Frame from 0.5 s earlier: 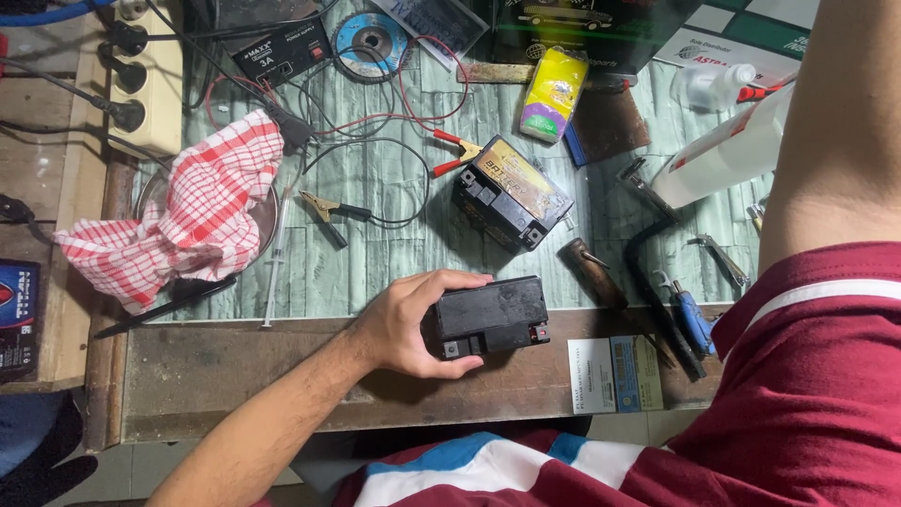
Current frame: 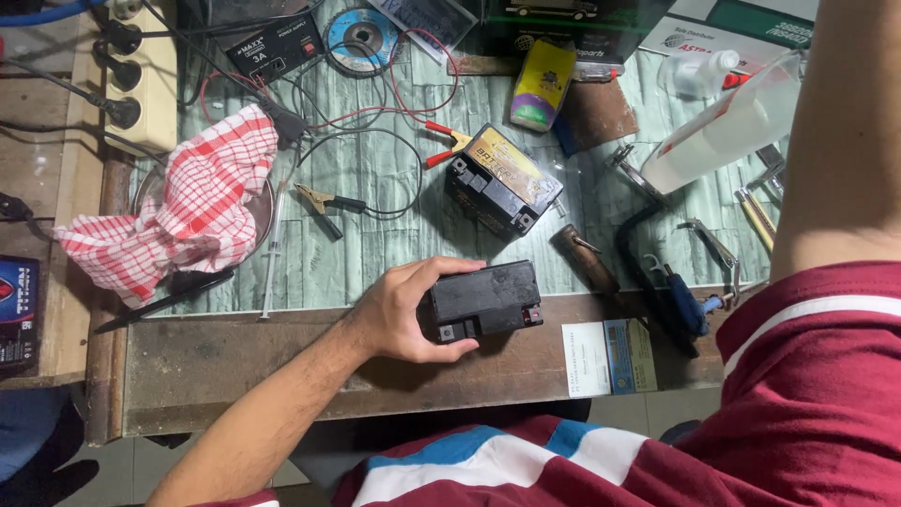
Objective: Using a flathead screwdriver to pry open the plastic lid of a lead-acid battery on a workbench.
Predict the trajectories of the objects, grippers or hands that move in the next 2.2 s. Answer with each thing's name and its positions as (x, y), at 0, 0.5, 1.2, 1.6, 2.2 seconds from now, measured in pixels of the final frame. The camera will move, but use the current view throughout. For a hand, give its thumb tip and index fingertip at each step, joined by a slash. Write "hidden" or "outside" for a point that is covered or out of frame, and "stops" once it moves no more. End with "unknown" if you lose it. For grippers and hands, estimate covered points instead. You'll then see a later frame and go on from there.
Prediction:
small black lead-acid battery: (483, 301) (489, 311) (543, 339) (538, 331) (532, 327)
screwdriver with brown wooden handle: (593, 266) (593, 266) (619, 250) (846, 319) (612, 276)
left hand: (476, 345)/(475, 269) (474, 326)/(478, 272) (533, 377)/(542, 309) (543, 370)/(539, 297) (543, 294)/(527, 229)

